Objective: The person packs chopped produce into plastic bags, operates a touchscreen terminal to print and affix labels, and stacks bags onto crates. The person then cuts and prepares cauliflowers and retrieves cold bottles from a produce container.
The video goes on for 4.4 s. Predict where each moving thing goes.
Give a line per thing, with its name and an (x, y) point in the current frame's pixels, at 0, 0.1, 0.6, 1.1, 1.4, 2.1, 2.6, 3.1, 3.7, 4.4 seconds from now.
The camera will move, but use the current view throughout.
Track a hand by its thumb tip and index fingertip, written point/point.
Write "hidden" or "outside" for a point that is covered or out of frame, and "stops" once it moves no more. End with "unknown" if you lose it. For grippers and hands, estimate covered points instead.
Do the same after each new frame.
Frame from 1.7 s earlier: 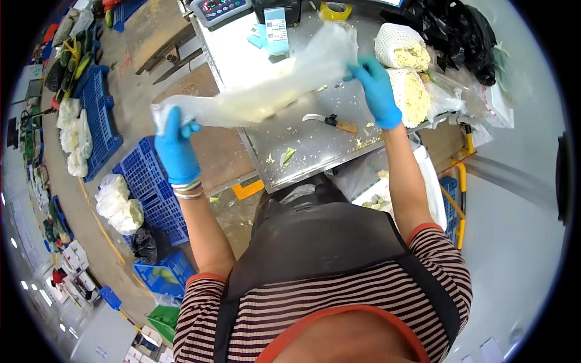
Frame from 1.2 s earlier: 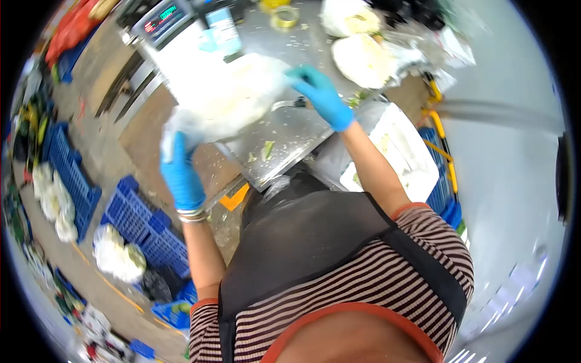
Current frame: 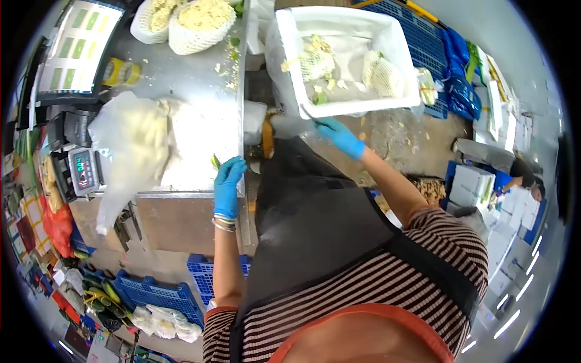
curved knife with wooden handle: (316, 121) (333, 115) outside (321, 10) (335, 25) (365, 61) (388, 55) (407, 51) (387, 7) (386, 21)
large empty clear plastic bag: hidden hidden hidden hidden hidden (341, 13) (353, 7) (325, 31) (321, 17) (348, 27)
left hand: (239, 167)/(241, 159) (244, 156)/(244, 148) (257, 42)/(256, 26) (250, 20)/(249, 16) (257, 34)/(253, 22) (293, 21)/outside (330, 13)/(324, 17) (217, 73)/(213, 73) outside outside
right hand: (317, 127)/(311, 123) (335, 121)/(328, 119) outside outside outside (371, 53)/(367, 51) (394, 17)/(387, 20) (413, 33)/(410, 28) (382, 14)/(374, 10) (377, 23)/(372, 13)

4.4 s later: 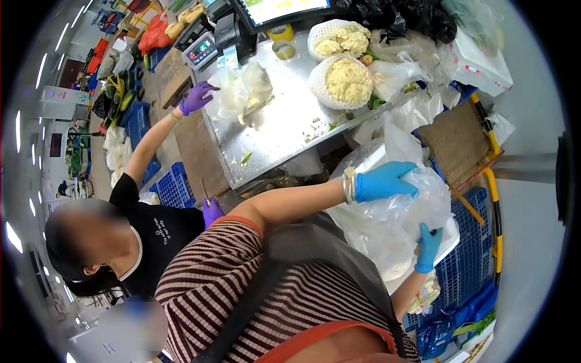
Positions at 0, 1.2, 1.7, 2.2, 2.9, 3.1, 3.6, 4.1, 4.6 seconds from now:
curved knife with wooden handle: (434, 232) (500, 224) (468, 205) (451, 201) (421, 204) (419, 190) (403, 146) (422, 166) (434, 165)
large empty clear plastic bag: (390, 204) (431, 164) (385, 199) (373, 193) (337, 176) (329, 172) (309, 160) (328, 163) (330, 162)
left hand: (415, 192)/(421, 184) (357, 148)/(371, 116) (337, 177)/(344, 150) (322, 178)/(324, 153) (291, 155)/(292, 131) (279, 156)/(277, 131) (260, 151)/(253, 131) (275, 151)/(271, 127) (278, 148)/(248, 109)
right hand: (422, 225)/(434, 216) (491, 208)/(495, 196) (451, 200)/(452, 194) (433, 194)/(434, 187) (412, 189)/(415, 180) (405, 177)/(408, 168) (378, 148)/(381, 140) (400, 163)/(403, 153) (407, 162)/(410, 150)

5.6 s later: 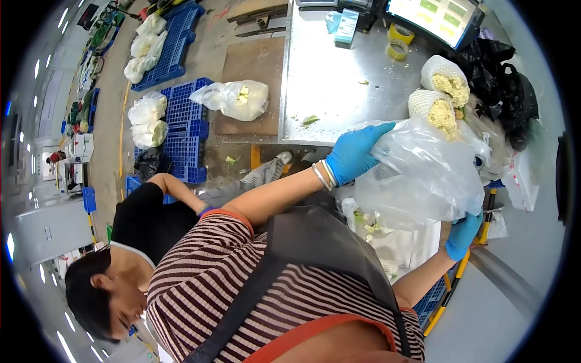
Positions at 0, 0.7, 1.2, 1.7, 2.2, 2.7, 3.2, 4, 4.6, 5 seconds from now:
plastic bag of pale peeled stalks: (238, 99) (238, 99) (232, 65) (351, 33) (378, 43) stops
curved knife with wooden handle: (474, 212) (435, 215) (441, 185) (445, 156) (447, 128) (244, 29) (269, 54) (338, 90) stops
large empty clear plastic bag: (418, 172) (388, 123) (393, 150) (409, 162) (382, 99) (236, 8) (236, 70) (254, 79) (257, 83) (255, 78)
left hand: (384, 152)/(393, 125) (205, 97)/(192, 89) (202, 33)/(208, 33) outside (333, 62)/(351, 10) (152, 58)/(148, 51) (204, 99)/(203, 97) (228, 86)/(223, 88) (232, 94)/(226, 98) (226, 86)/(220, 87)
right hand: (473, 202)/(472, 189) (461, 164)/(462, 156) (470, 203)/(468, 194) (467, 219)/(469, 209) (437, 111)/(428, 103) (229, 24)/(233, 24) (256, 55)/(270, 39) (458, 13)/(465, 21) (454, 11)/(460, 19) (443, 11)/(448, 16)

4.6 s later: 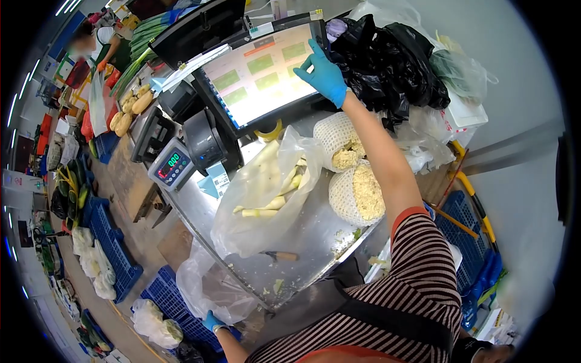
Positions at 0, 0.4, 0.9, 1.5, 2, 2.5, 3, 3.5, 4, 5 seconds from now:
large empty clear plastic bag: (213, 283) (207, 282) (200, 280) (206, 281) (206, 279) (207, 282) (206, 282) (206, 280) (208, 280) (214, 279)
left hand: (210, 310)/(208, 312) (200, 309)/(196, 309) (187, 313)/(181, 316) (199, 312)/(193, 314) (200, 308)/(192, 311) (203, 311)/(196, 314) (203, 310)/(198, 311) (203, 307)/(200, 307) (204, 310)/(201, 309) (221, 297)/(218, 295)
right hand: (296, 72)/(308, 72) (286, 88)/(295, 85) (252, 124)/(262, 119) (231, 134)/(240, 124) (242, 144)/(248, 136) (237, 135)/(244, 127) (237, 146)/(244, 138) (251, 151)/(261, 146) (286, 130)/(287, 115) (357, 326)/(369, 319)

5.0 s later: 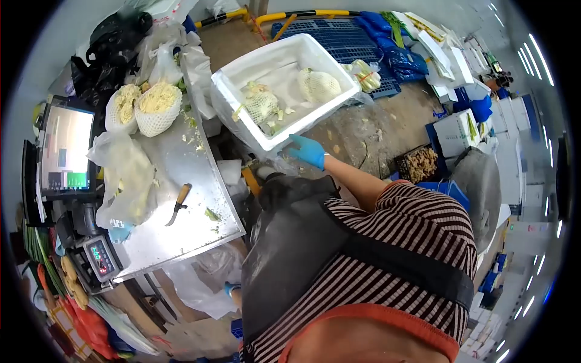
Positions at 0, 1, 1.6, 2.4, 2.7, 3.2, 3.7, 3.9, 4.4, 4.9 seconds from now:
large empty clear plastic bag: (207, 280) (192, 279) (178, 277) (174, 271) (173, 271) (173, 271) (174, 271) (174, 271) (178, 273) (176, 263)
left hand: (228, 283)/(229, 285) (188, 273)/(190, 272) (173, 260)/(183, 255) (178, 257)/(182, 258) (174, 258)/(182, 257) (177, 258)/(184, 258) (179, 256)/(183, 258) (181, 255)/(183, 257) (187, 255)/(187, 259) (172, 256)/(181, 245)
right hand: (291, 151)/(291, 135) (243, 125)/(249, 108) (230, 117)/(234, 98) (74, 188)/(74, 180) (84, 172)/(85, 164) (75, 165)/(76, 158) (69, 151)/(70, 143) (67, 149)/(67, 141) (77, 169)/(79, 160) (72, 173)/(61, 158)

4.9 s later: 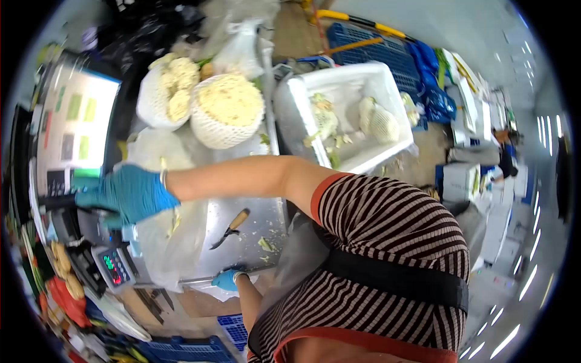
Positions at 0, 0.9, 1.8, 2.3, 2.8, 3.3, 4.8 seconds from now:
large empty clear plastic bag: (218, 289) (217, 292) (209, 292) (208, 292) (208, 292) (206, 295) (217, 296)
left hand: (214, 282)/(223, 269) (215, 276)/(221, 275) (215, 280)/(222, 276) (217, 278)/(220, 277) stops
right hand: (109, 227)/(82, 198) (214, 217)/(184, 189) (63, 125)/(69, 111) (61, 122)/(65, 111) (61, 123)/(64, 112) (74, 157)/(56, 132) (190, 198)/(173, 169)

